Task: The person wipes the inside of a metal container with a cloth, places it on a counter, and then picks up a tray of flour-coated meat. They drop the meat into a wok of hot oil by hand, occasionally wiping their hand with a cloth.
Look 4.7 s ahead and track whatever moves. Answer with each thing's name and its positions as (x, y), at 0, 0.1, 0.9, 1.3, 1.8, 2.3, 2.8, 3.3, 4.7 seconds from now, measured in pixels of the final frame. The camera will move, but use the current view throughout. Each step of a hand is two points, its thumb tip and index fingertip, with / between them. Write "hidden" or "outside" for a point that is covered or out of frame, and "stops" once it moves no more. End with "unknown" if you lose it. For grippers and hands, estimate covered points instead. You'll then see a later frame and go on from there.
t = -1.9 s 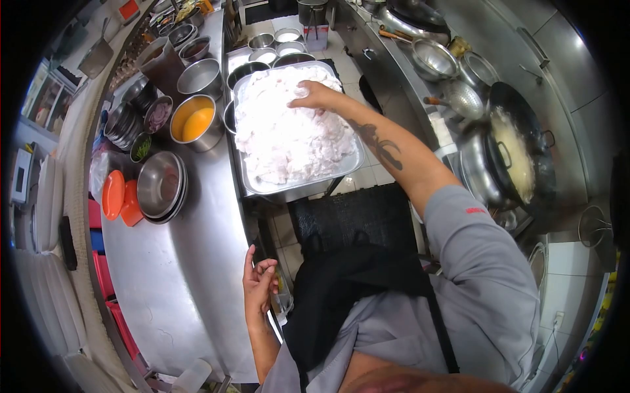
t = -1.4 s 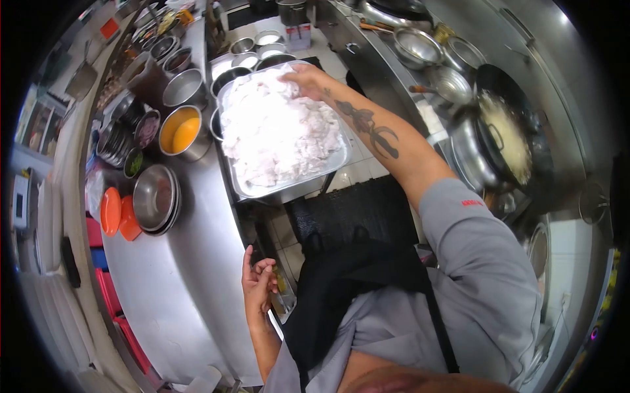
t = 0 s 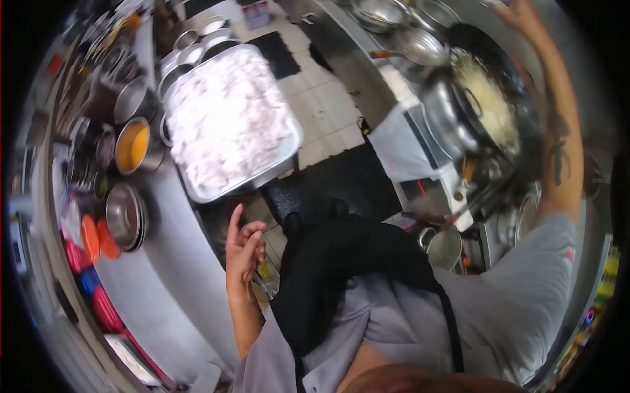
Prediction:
left hand: (259, 234)/(240, 209) (248, 241)/(229, 217) (231, 265)/(213, 246) (234, 265)/(216, 247) (235, 266)/(219, 249) (242, 264)/(224, 247) (245, 262)/(226, 246) (244, 260)/(226, 244) (242, 264)/(222, 248)
right hand: outside (351, 54)/(320, 14) (252, 153)/(219, 137) (253, 146)/(229, 139) (252, 153)/(225, 132) (254, 162)/(226, 147) (246, 155)/(223, 145) (247, 151)/(228, 147) (247, 137)/(226, 124)

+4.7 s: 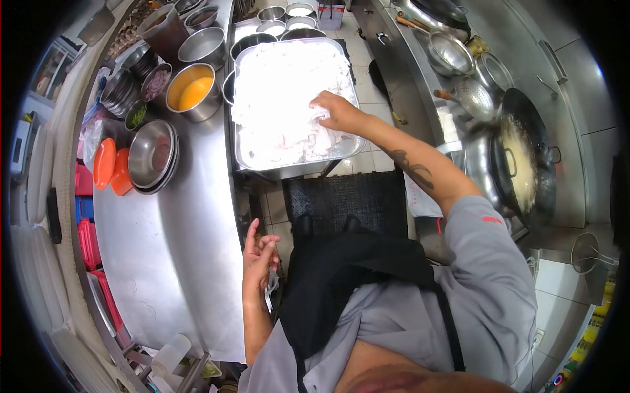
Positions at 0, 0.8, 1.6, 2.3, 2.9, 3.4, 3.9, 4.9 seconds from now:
handful of flour-coated meat: (318, 116) (307, 115) (465, 63) (513, 136) hidden hidden hidden hidden
handful of flour-coated meat: hidden hidden hidden hidden hidden (278, 137) (311, 68) (525, 196)
left hand: (274, 242)/(256, 221) (272, 240)/(258, 220) (285, 225)/(276, 203) (334, 223)/(319, 201) (275, 237)/(257, 214) (259, 253)/(239, 234) (271, 247)/(252, 226) (349, 212)/(336, 185)
right hand: (321, 123)/(307, 103) (308, 119)/(303, 105) (479, 74)/(475, 59) (556, 131)/(568, 127) (316, 131)/(279, 126) (291, 141)/(277, 137) (305, 77)/(304, 60) (533, 189)/(540, 182)

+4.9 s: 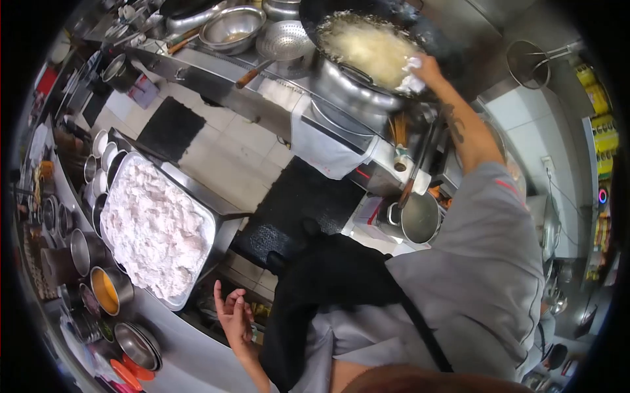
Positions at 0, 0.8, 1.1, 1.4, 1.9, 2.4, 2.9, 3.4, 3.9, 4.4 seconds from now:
handful of flour-coated meat: hidden hidden hidden hidden (118, 248) (107, 236) (107, 146) (363, 37) hidden hidden
left hand: (241, 298)/(218, 283) (210, 311)/(203, 301) (195, 305)/(196, 297) (183, 300)/(187, 293) (191, 303)/(190, 296) (215, 323)/(210, 317) (216, 318)/(209, 310) (221, 295)/(213, 289) (224, 305)/(215, 301) (220, 336)/(214, 333)
right hand: (413, 62)/(415, 48) (104, 208)/(86, 186) (113, 264)/(99, 242) (132, 262)/(115, 247) (126, 252)/(116, 249) (110, 245)/(103, 238) (93, 146)/(97, 133) (357, 24)/(356, 25) outside (160, 250)/(127, 254)

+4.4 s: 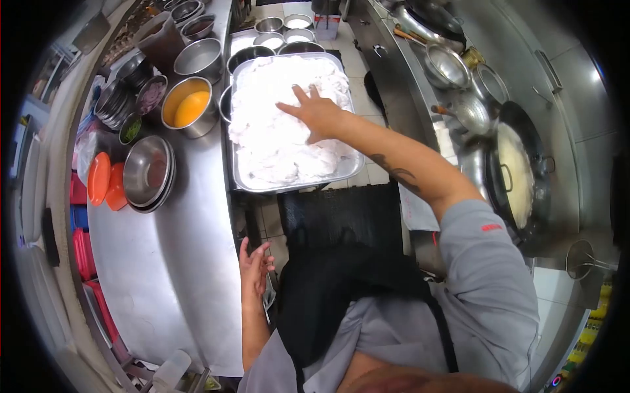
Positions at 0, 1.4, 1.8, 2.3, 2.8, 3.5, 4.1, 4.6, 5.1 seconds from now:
handful of flour-coated meat: hidden hidden hidden (288, 107) (291, 113) (302, 77) (497, 75) (518, 150) hidden
left hand: (261, 248)/(248, 239) (313, 239)/(314, 215) (341, 214)/(346, 203) (289, 252)/(287, 230) (281, 261)/(279, 239) (278, 261)/(275, 238) (306, 247)/(307, 226) (352, 230)/(346, 212) unknown
right hand: (313, 136)/(283, 104) (297, 101)/(289, 83) (292, 98)/(289, 86) (297, 117)/(281, 92) (299, 122)/(285, 98) (297, 87)/(293, 68) (496, 80)/(494, 66) (526, 146)/(533, 140) unknown

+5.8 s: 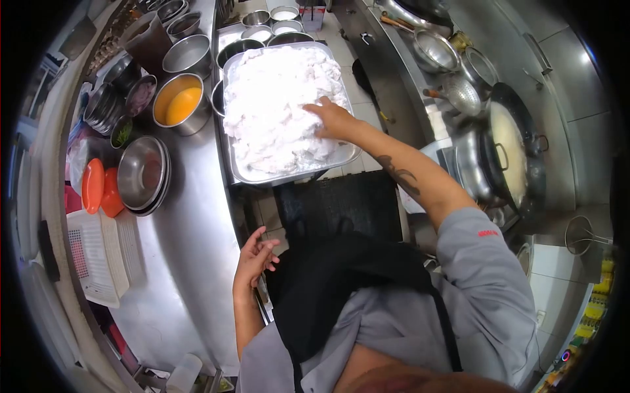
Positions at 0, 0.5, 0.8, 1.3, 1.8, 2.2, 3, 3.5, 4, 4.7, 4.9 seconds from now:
handful of flour-coated meat: hidden hidden (307, 113) (342, 45) (535, 133) (512, 176) hidden hidden hidden hidden hidden
left hand: (271, 244)/(264, 229) (275, 251)/(268, 236) (275, 251)/(267, 236) (281, 245)/(273, 229) (323, 219)/(316, 203) (333, 231)/(324, 214) (476, 214)/(498, 184) (258, 225)/(255, 195) (266, 267)/(262, 248) (266, 269)/(259, 250) (265, 271)/(258, 252)
right hand: (317, 134)/(304, 107) (313, 137)/(303, 99) (308, 126)/(300, 101) (340, 61)/(334, 41) (531, 137)/(537, 123) (524, 164)/(532, 155) (372, 140)/(362, 109) (326, 151)/(318, 112) (326, 130)/(324, 102) (328, 150)/(327, 108) (329, 150)/(328, 107)

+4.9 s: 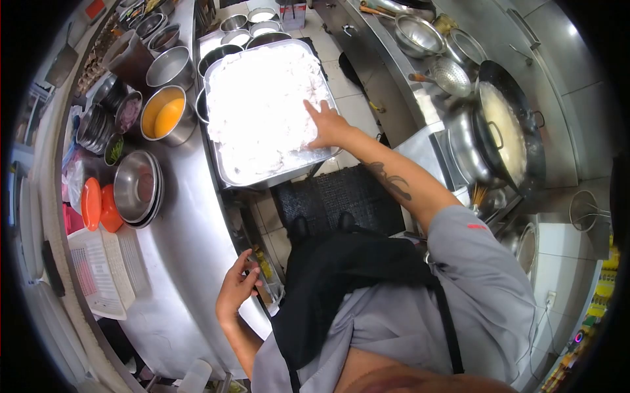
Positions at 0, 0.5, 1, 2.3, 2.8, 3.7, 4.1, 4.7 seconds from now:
handful of flour-coated meat: hidden (306, 118) (311, 108) (499, 113) hidden hidden hidden hidden
handful of flour-coated meat: hidden hidden hidden hidden hidden hidden (217, 113) (256, 68)
left hand: (258, 271)/(251, 252) (259, 270)/(252, 250) (260, 266)/(255, 246) (317, 243)/(307, 222) (283, 251)/(275, 228) (256, 274)/(249, 256) (250, 270)/(244, 253) (258, 259)/(253, 241)
right hand: (313, 145)/(307, 102) (306, 132)/(305, 102) (307, 119)/(309, 102) (510, 104)/(515, 95) (434, 8)/outside (224, 131)/(212, 110) (225, 117)/(214, 109) (252, 78)/(251, 64)

